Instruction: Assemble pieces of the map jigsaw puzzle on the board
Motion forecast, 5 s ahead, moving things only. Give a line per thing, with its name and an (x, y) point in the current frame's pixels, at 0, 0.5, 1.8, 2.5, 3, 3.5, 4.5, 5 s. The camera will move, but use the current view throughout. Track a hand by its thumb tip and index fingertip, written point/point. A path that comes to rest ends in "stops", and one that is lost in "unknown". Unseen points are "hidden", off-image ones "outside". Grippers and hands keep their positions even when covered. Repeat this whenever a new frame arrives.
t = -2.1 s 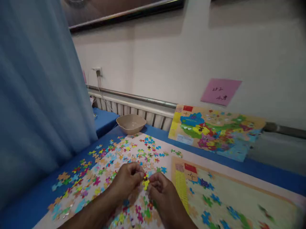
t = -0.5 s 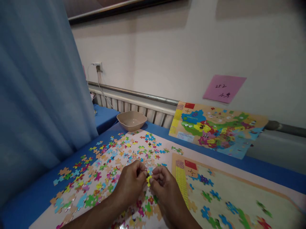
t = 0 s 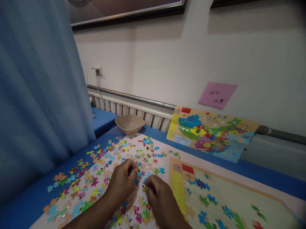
black and yellow puzzle piece: hidden hidden (145, 157) (143, 181) (143, 181) (144, 181) (143, 185) (143, 185)

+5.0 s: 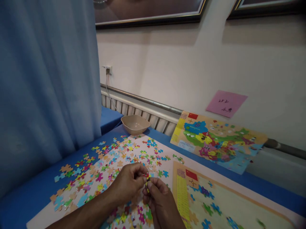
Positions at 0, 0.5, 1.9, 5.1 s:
yellow, red and black puzzle piece: (147, 177) (145, 178) (145, 182) (166, 148)
black and yellow puzzle piece: (147, 186) (147, 186) (146, 193) (167, 154)
left hand: (146, 179)/(147, 177) (143, 180)/(144, 175) (139, 187)/(143, 180) (145, 189)/(147, 195)
right hand: (146, 180)/(147, 186) (149, 177)/(144, 181) (149, 189)/(149, 192) (164, 145)/(169, 150)

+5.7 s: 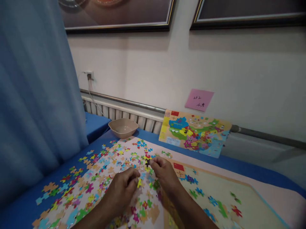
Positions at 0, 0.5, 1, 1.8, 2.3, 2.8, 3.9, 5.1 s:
yellow, red and black puzzle piece: (147, 159) (145, 163) (143, 165) (140, 167) (139, 167) (141, 168) (136, 169) (139, 168)
yellow puzzle piece with dark markings: (139, 183) (134, 179) (133, 178) (135, 176) stops
black and yellow puzzle piece: (148, 165) (145, 169) (143, 171) (140, 174) (139, 175) (141, 176) (136, 178) (139, 176)
left hand: (136, 179)/(138, 183) (132, 179)/(133, 175) (133, 175)/(132, 173) (136, 176)/(135, 170) stops
right hand: (151, 161)/(151, 166) (148, 164)/(149, 170) (145, 166)/(146, 172) (142, 169)/(142, 174) (142, 169)/(142, 174) (141, 171)/(142, 175) (138, 173)/(139, 174) (140, 170)/(141, 174)

